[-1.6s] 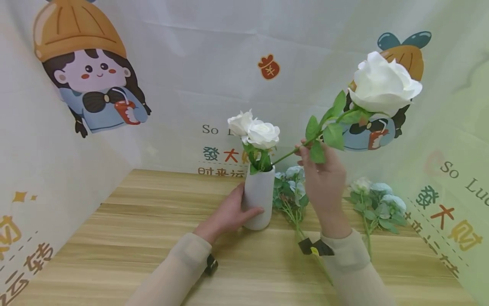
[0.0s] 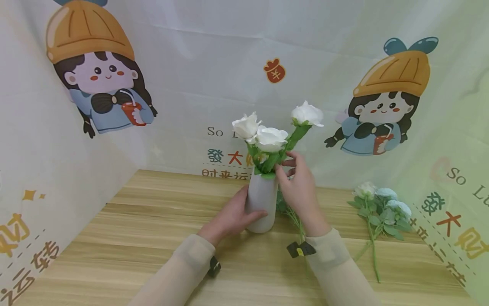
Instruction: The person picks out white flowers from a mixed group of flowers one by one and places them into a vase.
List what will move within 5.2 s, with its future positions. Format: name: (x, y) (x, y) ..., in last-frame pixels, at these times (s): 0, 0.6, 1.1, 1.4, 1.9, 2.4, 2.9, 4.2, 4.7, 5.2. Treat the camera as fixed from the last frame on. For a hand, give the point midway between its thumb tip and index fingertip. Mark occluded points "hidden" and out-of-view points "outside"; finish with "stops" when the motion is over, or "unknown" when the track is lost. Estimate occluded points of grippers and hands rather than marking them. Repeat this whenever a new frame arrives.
white rose with leafy stem: (306, 117) (291, 119) (276, 118) stops
large white rose with leafy stem: (366, 192) (366, 192) (366, 192) (366, 192) (366, 192) (366, 192) (366, 192) hidden hidden (361, 182)
right hand: (271, 159) (266, 162) (255, 172) (258, 171) (282, 174) (304, 182) (331, 194) unknown

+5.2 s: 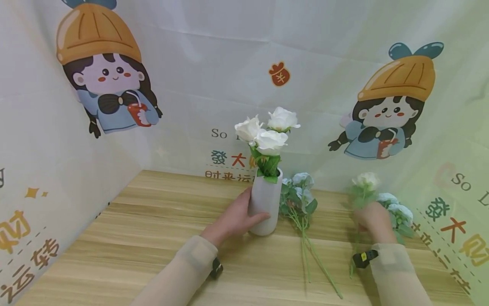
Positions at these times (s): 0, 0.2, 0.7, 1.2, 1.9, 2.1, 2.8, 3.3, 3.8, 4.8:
large white rose with leafy stem: (366, 185) (369, 177) (373, 151) (369, 134) (368, 119) (371, 115) (344, 100) (361, 85) (418, 98) (359, 100)
right hand: (344, 213) (346, 208) (346, 197) (341, 183) (337, 173) (336, 170) (317, 161) (315, 152) (316, 150) (291, 158)

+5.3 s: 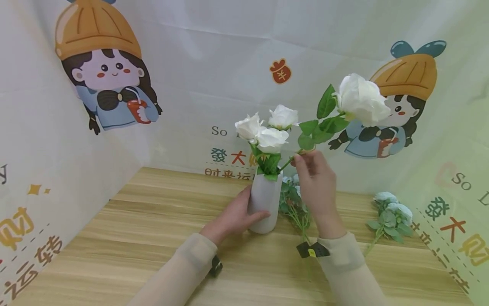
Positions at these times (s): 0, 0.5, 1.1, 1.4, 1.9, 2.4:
large white rose with leafy stem: (358, 104) (364, 104) (326, 108) (304, 127) (299, 123) hidden
right hand: (287, 157) (284, 161) (276, 167) (278, 165) (272, 164) unknown

